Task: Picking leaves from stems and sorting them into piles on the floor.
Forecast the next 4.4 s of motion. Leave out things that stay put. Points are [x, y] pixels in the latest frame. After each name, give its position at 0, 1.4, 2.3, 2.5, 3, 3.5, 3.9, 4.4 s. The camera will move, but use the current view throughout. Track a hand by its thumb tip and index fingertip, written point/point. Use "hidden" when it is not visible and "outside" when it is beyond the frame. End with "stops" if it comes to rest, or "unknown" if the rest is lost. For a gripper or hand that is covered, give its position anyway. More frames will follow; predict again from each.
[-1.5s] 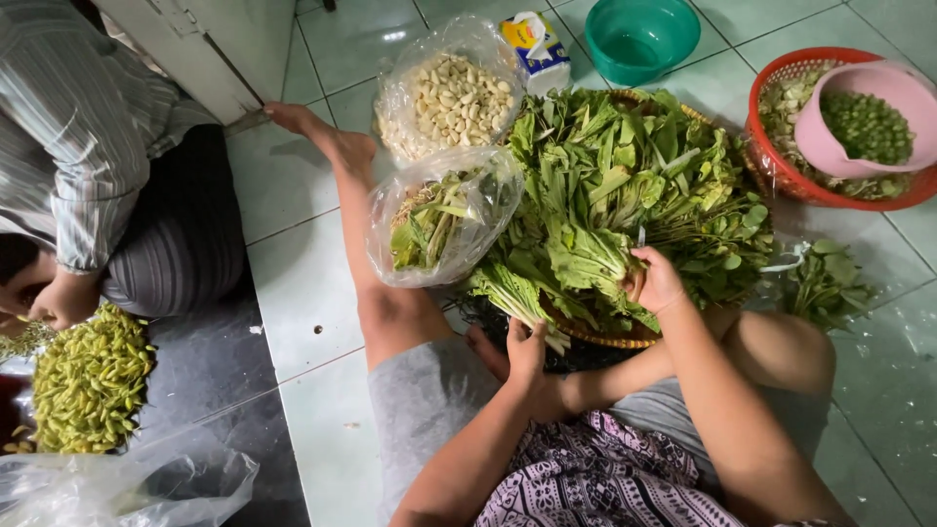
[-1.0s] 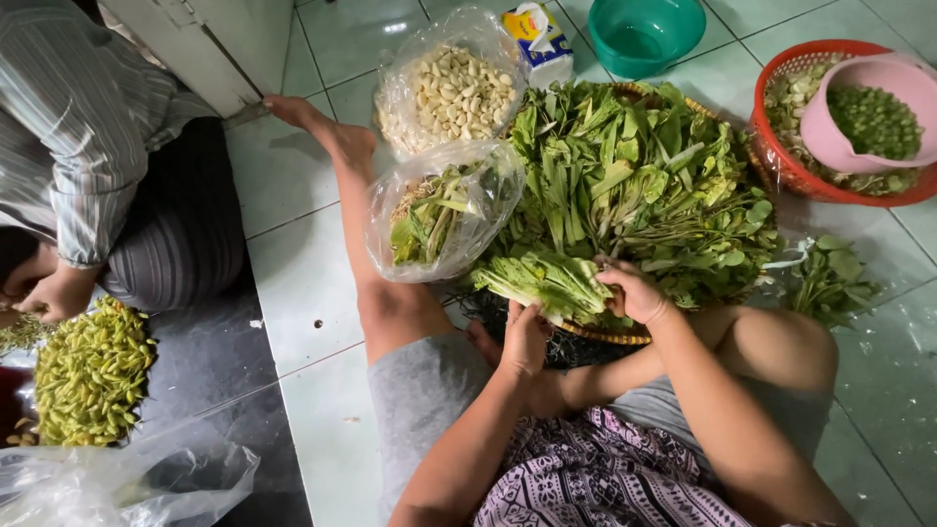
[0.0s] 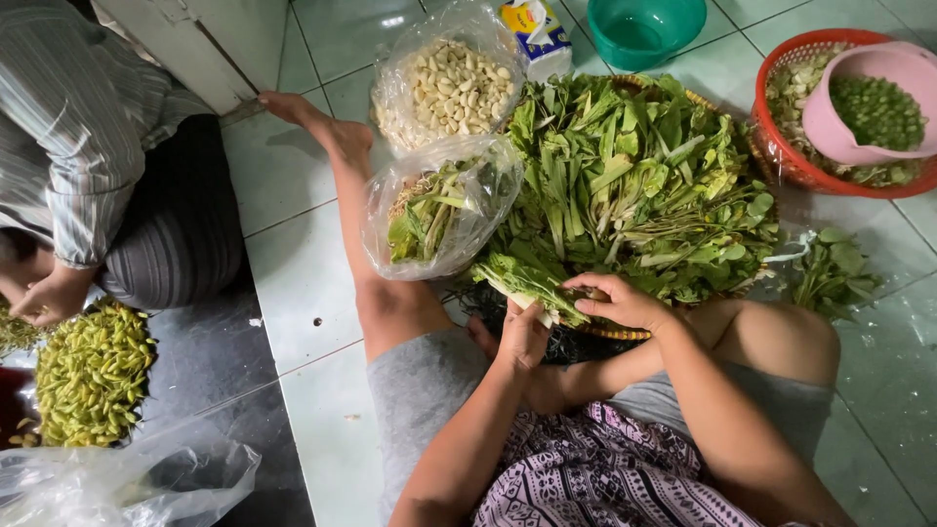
bunch of pale-stemmed mustard greens: [530, 287] [518, 282] [519, 276] [535, 270] [523, 277] [536, 263] [520, 259] [526, 259]
left hand: [542, 305]/[522, 281] [540, 299]/[513, 287] [544, 304]/[523, 283] [553, 303]/[545, 284] [524, 291]/[517, 279] [547, 294]/[540, 277] [528, 278]/[499, 270] [527, 287]/[499, 269]
right hand: [576, 306]/[564, 289] [479, 173]/[459, 167] [589, 270]/[598, 262] [563, 295]/[564, 279] [586, 284]/[589, 265] [559, 292]/[563, 283] [555, 334]/[559, 331] [584, 291]/[582, 297]

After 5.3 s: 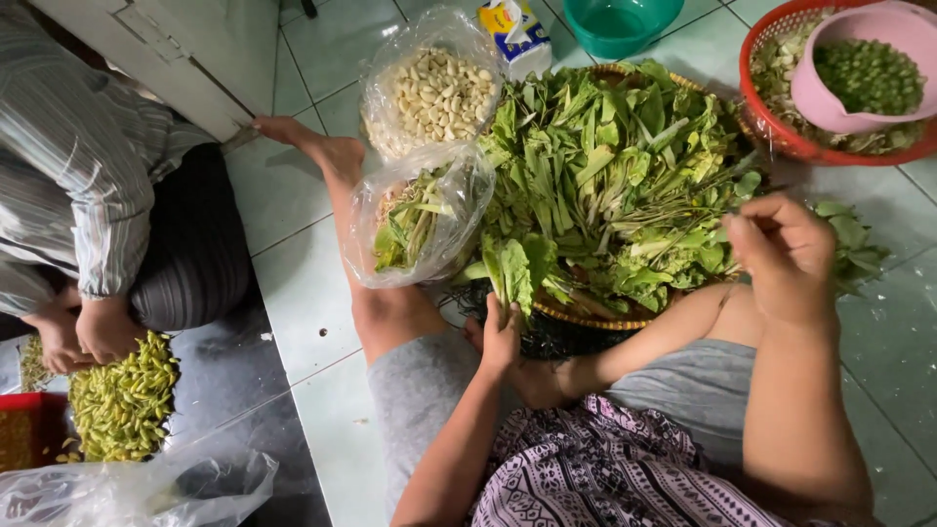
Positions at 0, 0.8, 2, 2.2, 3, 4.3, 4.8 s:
bunch of pale-stemmed mustard greens: [515, 271] [570, 268] [566, 263] [580, 259] [607, 257] [576, 269] [576, 276]
left hand: [516, 307]/[513, 296] [555, 307]/[558, 289] [569, 316]/[559, 305] [582, 315]/[564, 286] [545, 307]/[552, 314] [549, 319]/[558, 302] [553, 292]/[546, 309]
right hand: [737, 230]/[741, 219] [565, 285]/[574, 300] [556, 293]/[570, 299] [564, 283]/[582, 296] [594, 275]/[616, 293] [566, 296]/[584, 308] [567, 306]/[574, 295]

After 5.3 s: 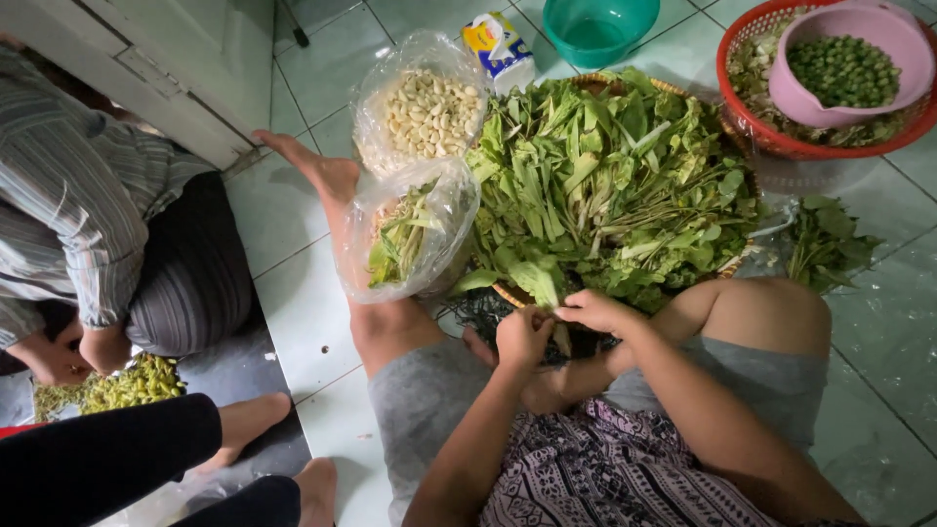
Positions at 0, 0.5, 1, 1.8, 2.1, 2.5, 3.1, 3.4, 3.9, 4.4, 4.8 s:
left hand: [550, 326]/[543, 325] [552, 327]/[540, 328] [536, 346]/[526, 347] [552, 322]/[552, 321] [551, 326]/[552, 313] [543, 327]/[533, 326] [558, 330]/[552, 323] [551, 324]/[548, 322] [549, 323]/[544, 321] [544, 316]/[548, 323] [542, 322]/[538, 325]
right hand: [550, 316]/[561, 308] [569, 320]/[566, 319] [580, 320]/[588, 327] [562, 337]/[558, 311] [555, 313]/[561, 312] [568, 329]/[561, 320] [554, 318]/[557, 316] [554, 312]/[557, 309] [561, 318]/[556, 320] [558, 326]/[559, 315] [557, 325]/[561, 322]

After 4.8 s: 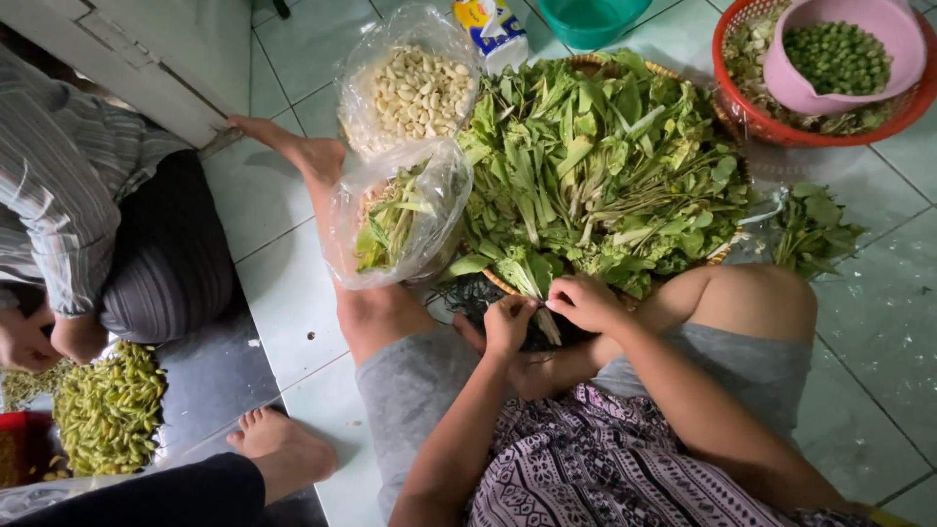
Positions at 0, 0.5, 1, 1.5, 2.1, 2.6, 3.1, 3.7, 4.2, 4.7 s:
left hand: [536, 303]/[532, 306] [530, 313]/[523, 313] [539, 323]/[531, 319] [553, 316]/[555, 308] [544, 313]/[551, 286] [549, 304]/[557, 288] [549, 286]/[553, 285] [541, 303]/[533, 299] [532, 303]/[531, 300] [546, 303]/[537, 306]

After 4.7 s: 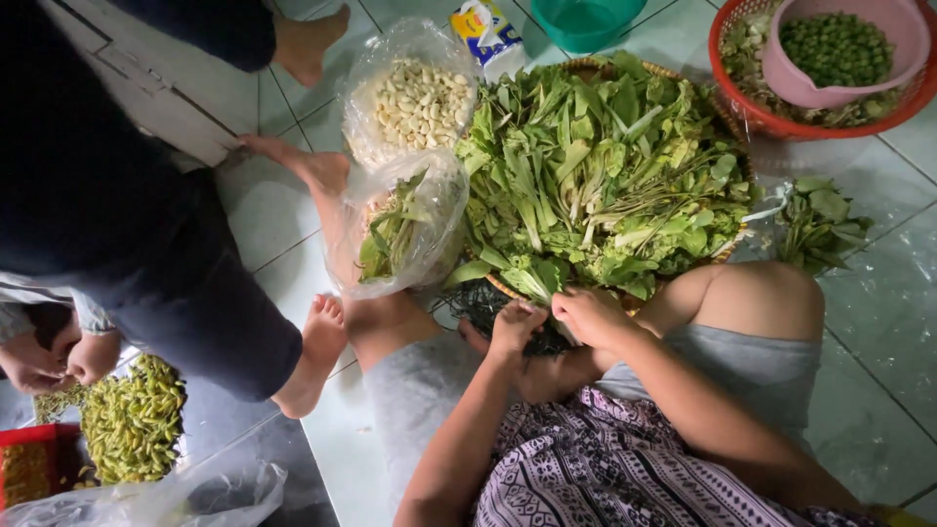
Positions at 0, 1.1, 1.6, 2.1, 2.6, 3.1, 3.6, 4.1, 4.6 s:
bunch of pale-stemmed mustard greens: [536, 280] [525, 285] [524, 287] [529, 291] [530, 289] [576, 256] outside [791, 260] [791, 260]
left hand: [545, 309]/[536, 313] [546, 316]/[541, 314] [540, 309]/[542, 311] [537, 316]/[530, 320] [544, 318]/[539, 322] [550, 320]/[539, 298] [517, 322]/[510, 304] [489, 309]/[485, 300] [497, 310]/[494, 302]
right hand: [559, 313]/[562, 315] [552, 308]/[553, 305] [545, 311]/[549, 306] [560, 306]/[566, 305] [556, 323]/[566, 317] [608, 292]/[610, 291] [906, 261]/[920, 255] [829, 246]/[842, 232] [618, 211]/[613, 199]

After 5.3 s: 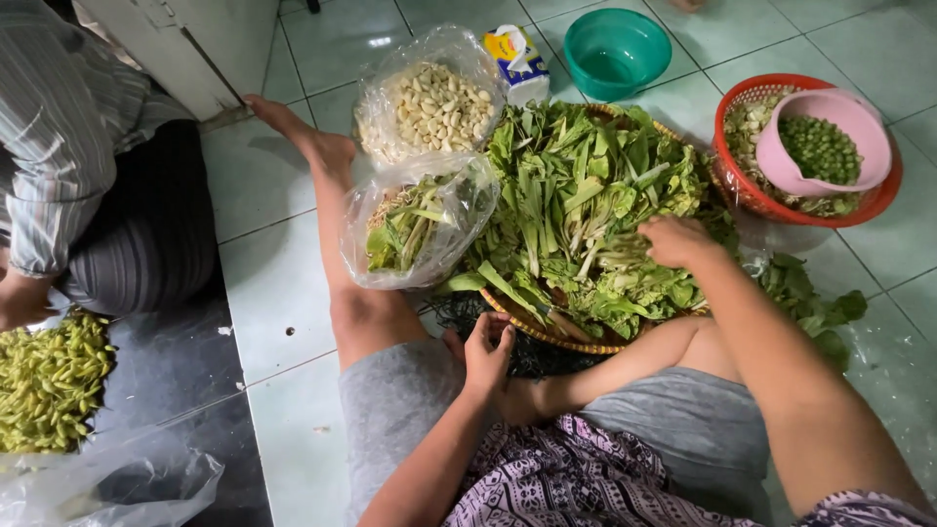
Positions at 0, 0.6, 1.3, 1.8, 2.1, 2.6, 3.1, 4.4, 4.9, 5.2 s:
bunch of thin-stemmed leafy greens: [671, 222] [663, 227] [676, 216] [734, 178] [582, 249] [541, 284] stops
small wilted leaf sprig: hidden hidden hidden hidden hidden hidden hidden [551, 318] [516, 230] [490, 187]
left hand: [510, 326]/[508, 318] [514, 329]/[511, 320] [515, 330]/[515, 322] [520, 332]/[519, 325] [528, 334]/[527, 328] [531, 335]/[528, 327] [545, 346]/[548, 336] [545, 317]/[554, 327] [542, 321]/[545, 321] [509, 328]/[509, 312]
right hand: [649, 248]/[639, 230] [678, 236]/[686, 214] [724, 209]/[736, 196] [786, 197]/[795, 167] [604, 264]/[607, 267] [584, 317]/[584, 330] [566, 255]/[569, 258] [557, 317]/[555, 318] [510, 252]/[514, 250] [511, 200]/[511, 188]

